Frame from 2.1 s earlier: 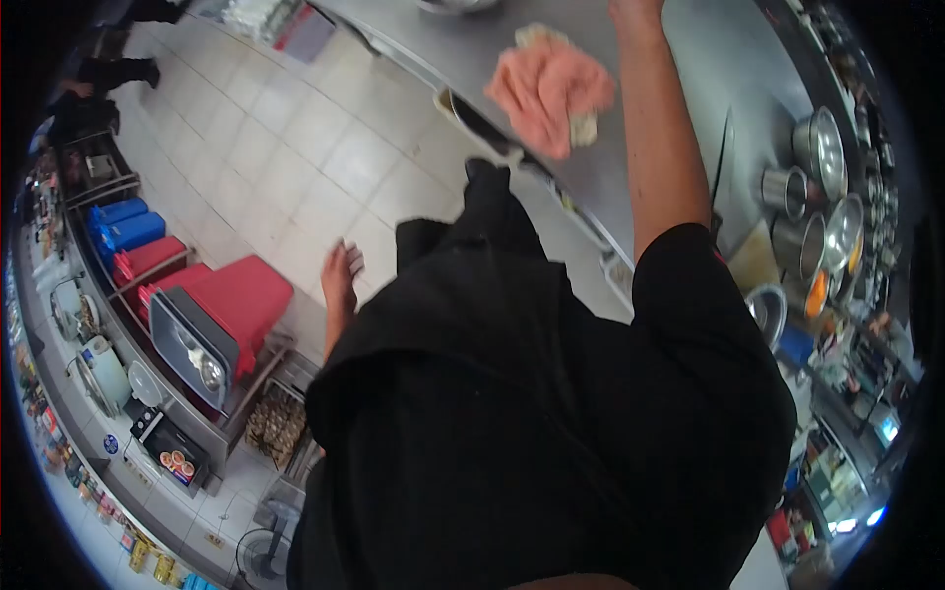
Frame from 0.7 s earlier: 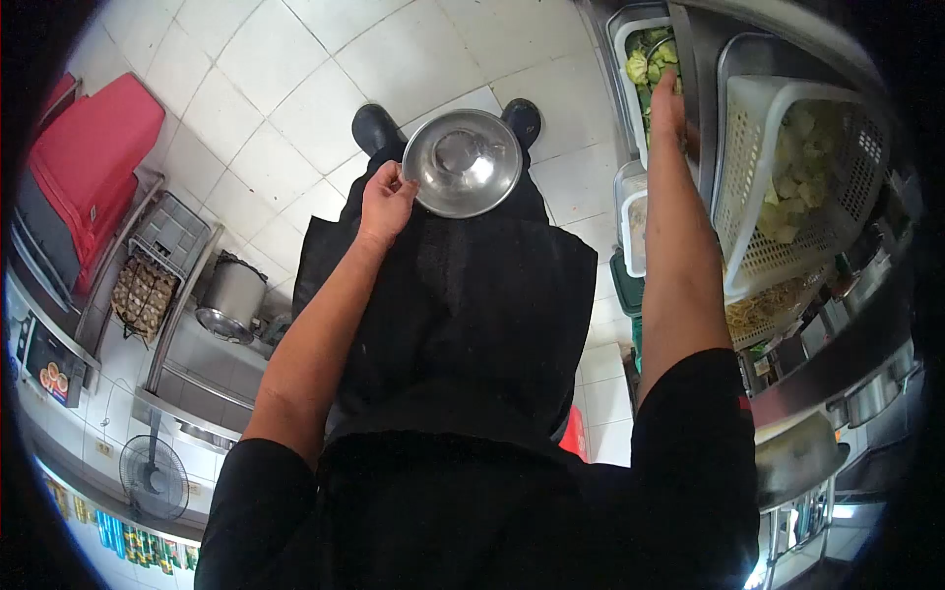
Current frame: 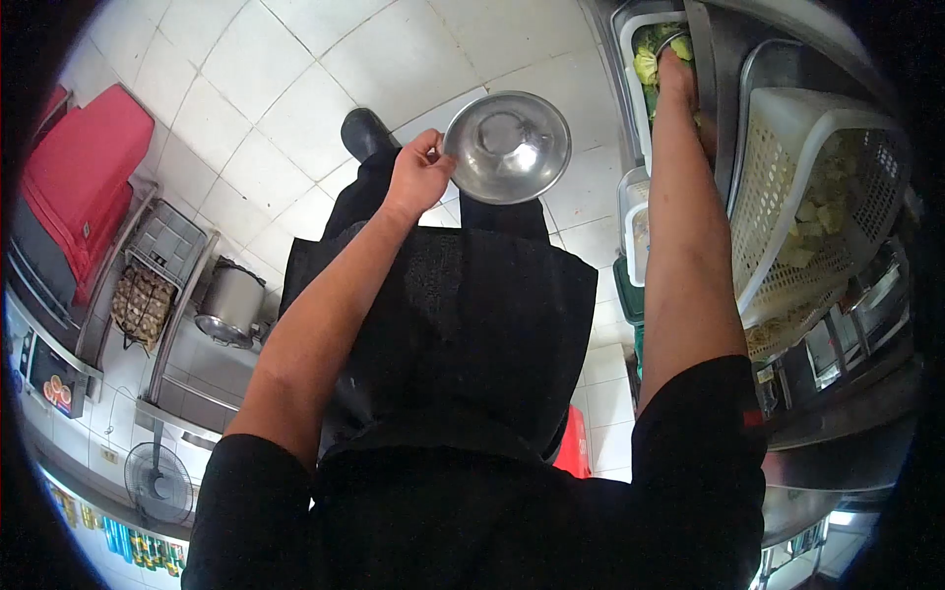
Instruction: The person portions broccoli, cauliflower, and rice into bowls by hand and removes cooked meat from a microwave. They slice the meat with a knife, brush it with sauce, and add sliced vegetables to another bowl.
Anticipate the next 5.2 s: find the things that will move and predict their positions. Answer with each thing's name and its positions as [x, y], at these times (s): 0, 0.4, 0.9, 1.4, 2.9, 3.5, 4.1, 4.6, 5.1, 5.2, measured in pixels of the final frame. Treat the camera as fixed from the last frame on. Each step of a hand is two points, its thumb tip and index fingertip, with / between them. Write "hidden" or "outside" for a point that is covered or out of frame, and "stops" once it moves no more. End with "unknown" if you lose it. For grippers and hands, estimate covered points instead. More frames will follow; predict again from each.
small steel bowl: [506, 146] [533, 114] [566, 95] [573, 97] [565, 99] [578, 95] [521, 120] [184, 356] hidden hidden
left hand: [454, 159]/[446, 162] [481, 119]/[476, 120] [516, 96]/[512, 96] [525, 98]/[519, 98] [517, 103]/[510, 103] [531, 99]/[521, 100] [447, 137]/[439, 142] [198, 324]/[185, 324] unknown
right hand: [665, 42]/[673, 64] [673, 50]/[684, 62] [701, 98]/[703, 98] [637, 124]/[647, 120] [663, 136]/[677, 130] [649, 88]/[672, 93] [518, 175]/[498, 150] [247, 560]/[182, 579] unknown

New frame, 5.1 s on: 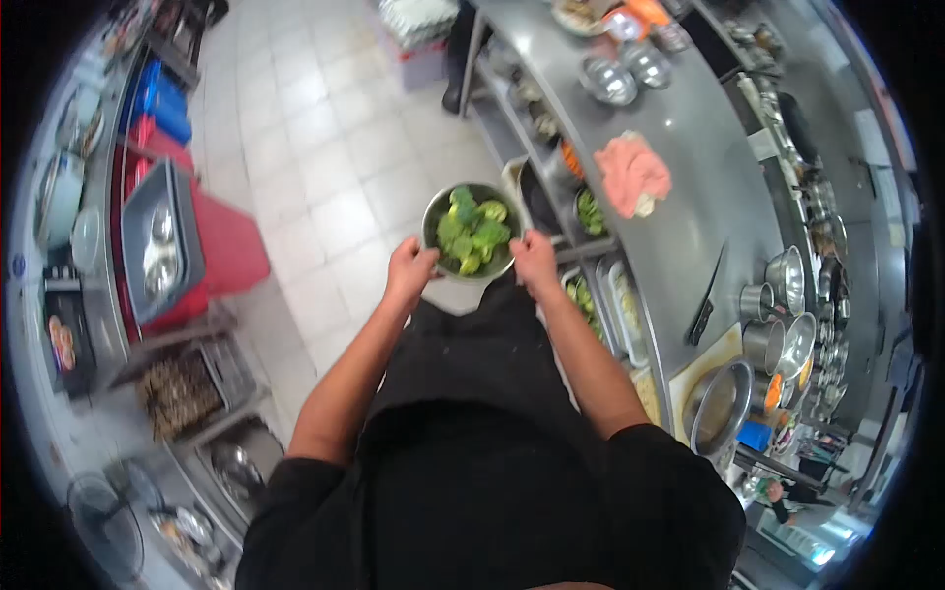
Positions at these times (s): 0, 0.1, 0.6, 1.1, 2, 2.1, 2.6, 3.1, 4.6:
small steel bowl: [471, 232] [495, 197] [662, 24] [654, 4] [655, 4] [655, 4] [665, 9] [662, 8] [473, 331]
left hand: [437, 252]/[432, 251] [448, 216]/[447, 225] [439, 182]/[439, 188] [399, 277]/[398, 284] [428, 234]/[426, 240] [427, 239]/[425, 245] [421, 254]/[421, 260] [419, 237]/[417, 244] [449, 341]/[445, 343]
right hand: [514, 243]/[520, 252] [535, 213]/[539, 219] [675, 43]/[670, 43] [667, 20]/[664, 21] [648, 21]/[646, 24] [648, 21]/[645, 24] [660, 31]/[656, 33] [690, 31]/[683, 35] [512, 329]/[511, 338]

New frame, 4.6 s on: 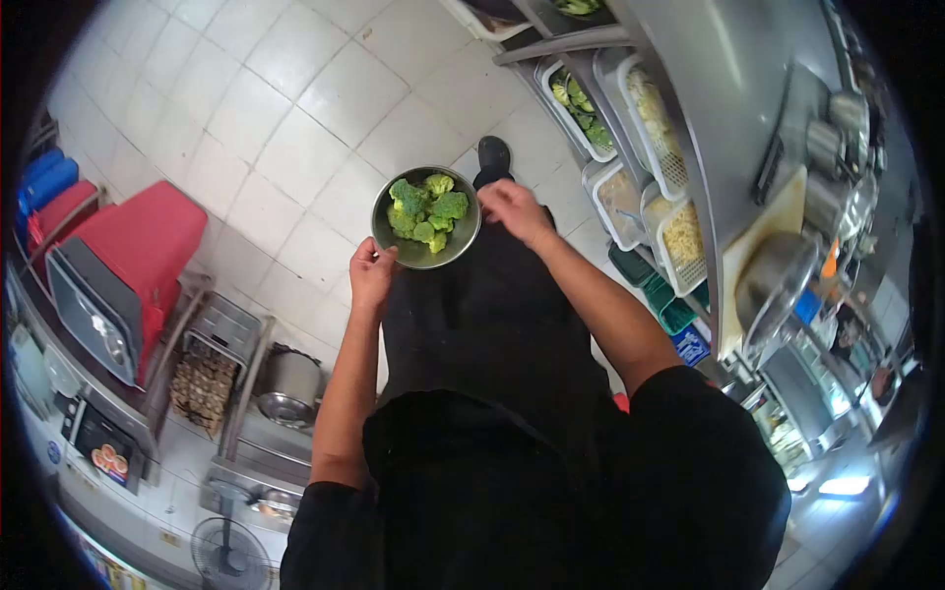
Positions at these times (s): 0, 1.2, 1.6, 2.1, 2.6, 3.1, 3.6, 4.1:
small steel bowl: [425, 217] [409, 197] [410, 203] [367, 219] [271, 301] [252, 226] hidden hidden
handful of broccoli florets: hidden [568, 87] [559, 128] [382, 233] [293, 313] [289, 254] hidden hidden
left hand: [395, 244]/[389, 253] [395, 232]/[395, 232] [397, 231]/[394, 235] [359, 245]/[351, 253] [281, 330]/[275, 334] [232, 343]/[237, 340] [224, 259]/[236, 251] [270, 334]/[276, 332]
right hand: [483, 192]/[487, 203] [542, 100]/[563, 94] [529, 137]/[555, 129] [431, 226]/[432, 199] [300, 304]/[291, 287] [366, 204]/[391, 226] unknown

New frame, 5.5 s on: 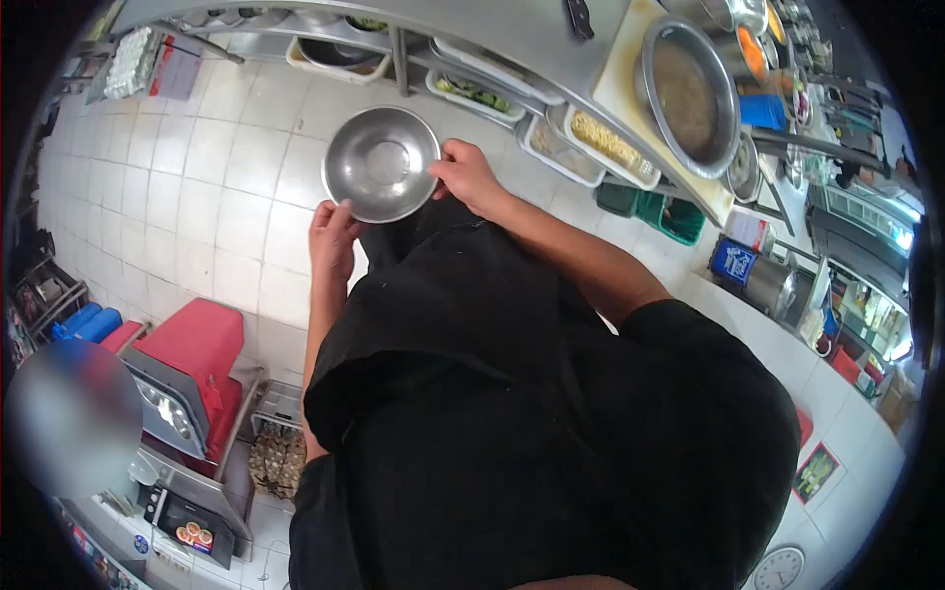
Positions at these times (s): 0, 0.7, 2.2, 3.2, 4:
small steel bowl: [382, 164] [443, 252] [504, 211] [513, 201] [515, 203]
left hand: [347, 200]/[340, 208] [431, 283]/[431, 288] [492, 232]/[492, 234] [498, 221]/[497, 222] [500, 223]/[501, 223]
right hand: [430, 167]/[436, 168] [562, 202]/[568, 187] [567, 151]/[565, 150] [532, 140]/[533, 134] [527, 149]/[530, 141]

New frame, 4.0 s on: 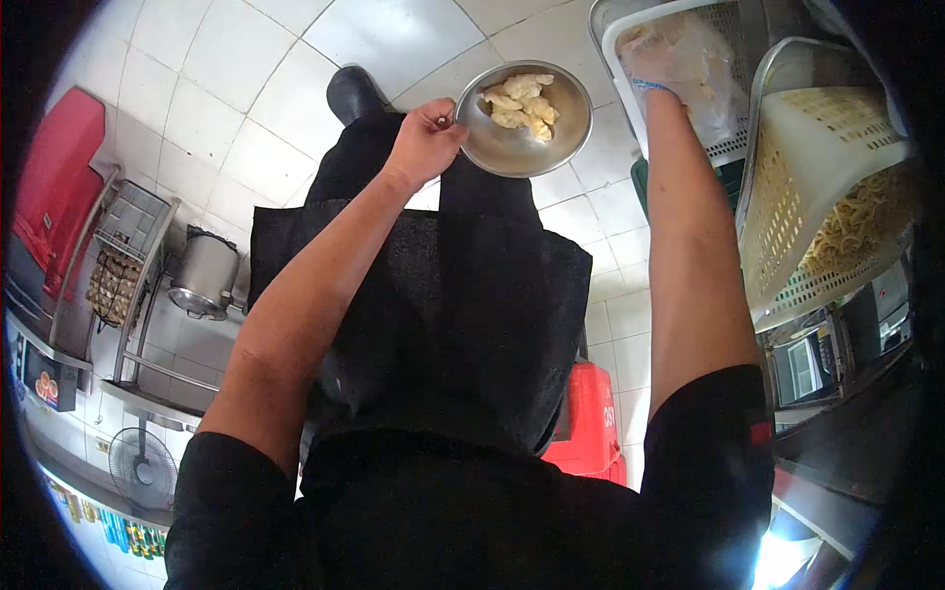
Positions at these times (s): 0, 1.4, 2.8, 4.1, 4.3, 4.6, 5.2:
small steel bowl: [524, 118] [543, 110] [526, 118] [559, 118] [544, 110] [536, 97] [559, 104]
clear plastic zip bag: [682, 74] [683, 89] [684, 93] [679, 106] [679, 106] [671, 91] [679, 99]
handful of pale food pieces: hidden [575, 128] [527, 107] [561, 111] [538, 100] [530, 90] [554, 96]
left hand: [464, 128]/[464, 131] [480, 126]/[474, 131] [466, 128]/[465, 131] [502, 124]/[499, 129] [485, 117]/[477, 121] [477, 106]/[466, 112] [507, 110]/[507, 112]
right hand: [631, 35]/[647, 30] [572, 144]/[599, 120] [673, 97]/[668, 92] [599, 145]/[620, 126] [670, 134]/[676, 131] [627, 92]/[631, 92] [674, 113]/[668, 109]

